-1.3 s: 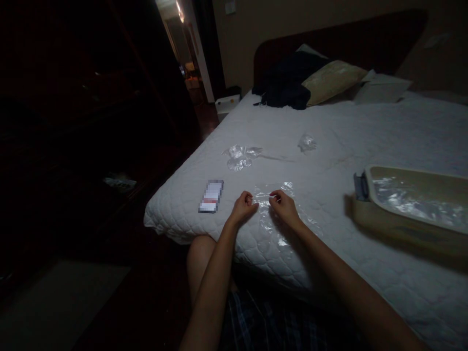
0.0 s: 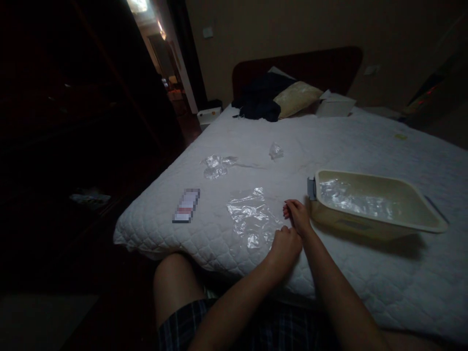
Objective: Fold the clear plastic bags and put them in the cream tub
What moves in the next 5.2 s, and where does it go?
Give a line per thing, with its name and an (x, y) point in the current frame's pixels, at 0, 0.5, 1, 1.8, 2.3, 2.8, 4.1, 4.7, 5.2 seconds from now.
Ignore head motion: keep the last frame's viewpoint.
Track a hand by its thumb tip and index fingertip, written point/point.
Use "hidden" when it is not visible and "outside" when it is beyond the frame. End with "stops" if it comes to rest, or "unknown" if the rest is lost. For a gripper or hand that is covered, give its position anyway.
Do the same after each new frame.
left hand: (296, 242)/(296, 240) (293, 238)/(291, 237) (287, 228)/(288, 227) (252, 215)/(252, 209) (250, 215)/(251, 209) (251, 215)/(252, 209) (252, 214)/(253, 209) (256, 218)/(257, 216) (246, 211)/(248, 208)
right hand: (286, 201)/(286, 203) (288, 201)/(288, 202) (289, 201)/(288, 202) (286, 202)/(286, 202) (271, 213)/(268, 212) (271, 215)/(268, 210) (273, 211)/(273, 210) (271, 217)/(273, 218) (276, 212)/(275, 210)

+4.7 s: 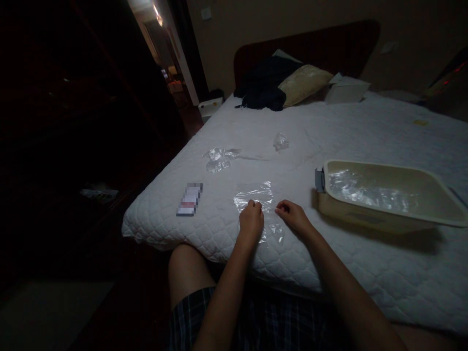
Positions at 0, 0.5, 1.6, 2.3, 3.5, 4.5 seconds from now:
clear plastic bag: (261, 210) (263, 210) (257, 212) (258, 218) (258, 219) (259, 223)
left hand: (261, 211)/(262, 209) (250, 205)/(252, 201) (236, 199)/(236, 197) (234, 199)/(237, 196) (240, 209)/(238, 211) (241, 211)/(240, 209)
right hand: (276, 211)/(278, 211) (281, 205)/(280, 203) (271, 195)/(269, 193) (272, 198)/(271, 197) (275, 208)/(278, 211) (276, 207)/(274, 205)

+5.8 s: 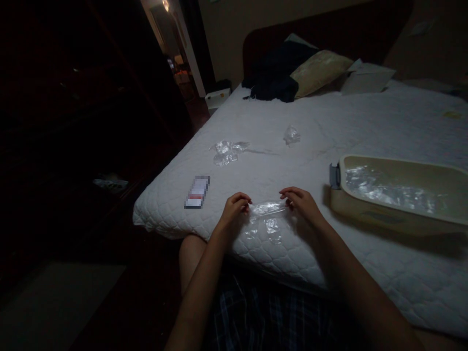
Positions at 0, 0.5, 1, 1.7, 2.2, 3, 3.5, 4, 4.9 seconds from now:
clear plastic bag: (268, 220) (267, 222) (268, 221) (268, 220) (268, 219) (269, 219) (274, 226) stops
left hand: (248, 203)/(249, 201) (255, 211)/(257, 214) (246, 212)/(245, 204) (250, 220)/(251, 204) (249, 217)/(250, 206) (250, 217)/(250, 214) (247, 220)/(251, 220) (247, 233)/(253, 227) (257, 234)/(256, 233)
right hand: (286, 195)/(281, 196) (278, 208)/(278, 212) (291, 206)/(290, 201) (289, 215)/(286, 206) (289, 212)/(291, 212) (288, 213)/(291, 213) (298, 218)/(295, 219) unknown

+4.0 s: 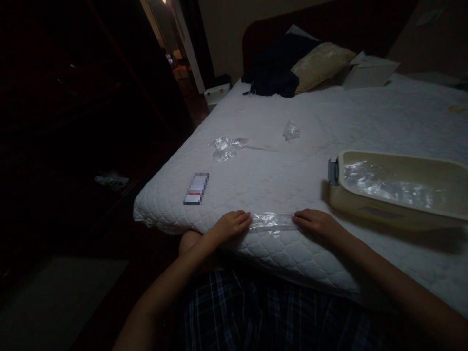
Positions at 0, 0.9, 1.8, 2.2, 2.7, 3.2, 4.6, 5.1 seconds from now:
clear plastic bag: (271, 222) (270, 225) (268, 215) (266, 212) (267, 213) (266, 211) (265, 198) (262, 199)
left hand: (245, 228)/(251, 223) (255, 230)/(254, 229) (248, 220)/(249, 219) (260, 238)/(265, 235) (254, 219)/(258, 213) (258, 215)/(262, 210) (261, 205)/(260, 208) (258, 205)/(258, 203)

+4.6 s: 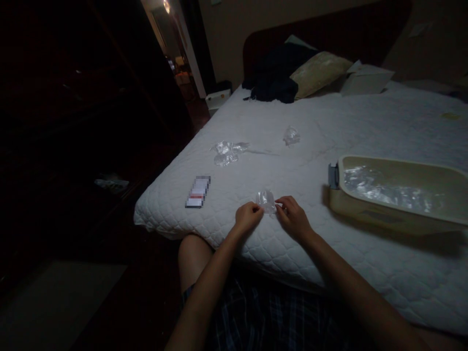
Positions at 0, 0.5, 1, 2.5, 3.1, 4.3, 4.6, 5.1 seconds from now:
clear plastic bag: (266, 202) (264, 202) (266, 204) (262, 207) (266, 212) (271, 210) (275, 208) (267, 211)
left hand: (263, 208)/(261, 212) (259, 209)/(259, 207) (259, 211)/(268, 203) (265, 209)/(262, 209) (262, 209)/(261, 210) (263, 209)/(262, 201) (257, 209)/(259, 204) (261, 206)/(255, 197)
right hand: (277, 207)/(274, 203) (270, 204)/(267, 204) (271, 203)/(267, 204) (267, 212)/(260, 206) (272, 202)/(272, 196) (280, 200)/(280, 199) (284, 199)/(284, 197) (277, 200)/(276, 198)

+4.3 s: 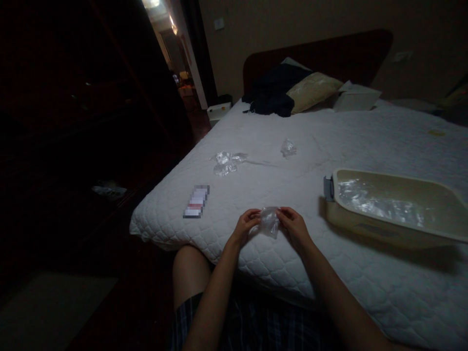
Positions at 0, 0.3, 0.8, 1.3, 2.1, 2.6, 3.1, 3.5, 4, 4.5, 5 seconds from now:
clear plastic bag: (269, 221) (273, 219) (266, 223) (264, 220) (259, 221) (273, 214) (362, 198) (351, 192) (351, 194) (350, 195) (343, 194)
left hand: (261, 220)/(260, 212) (255, 221)/(257, 215) (259, 218)/(254, 208) (259, 216)/(261, 217) (256, 215)/(259, 213) (254, 214)/(257, 213) stops
right hand: (278, 212)/(278, 210) (282, 211)/(282, 208) (275, 211)/(274, 209) (271, 211)/(272, 209) (263, 215)/(263, 216) (278, 207)/(280, 211) (372, 190)/(375, 195) (357, 191)/(361, 192) (361, 192)/(359, 188) (355, 184)/(353, 186) (344, 201)/(339, 192)

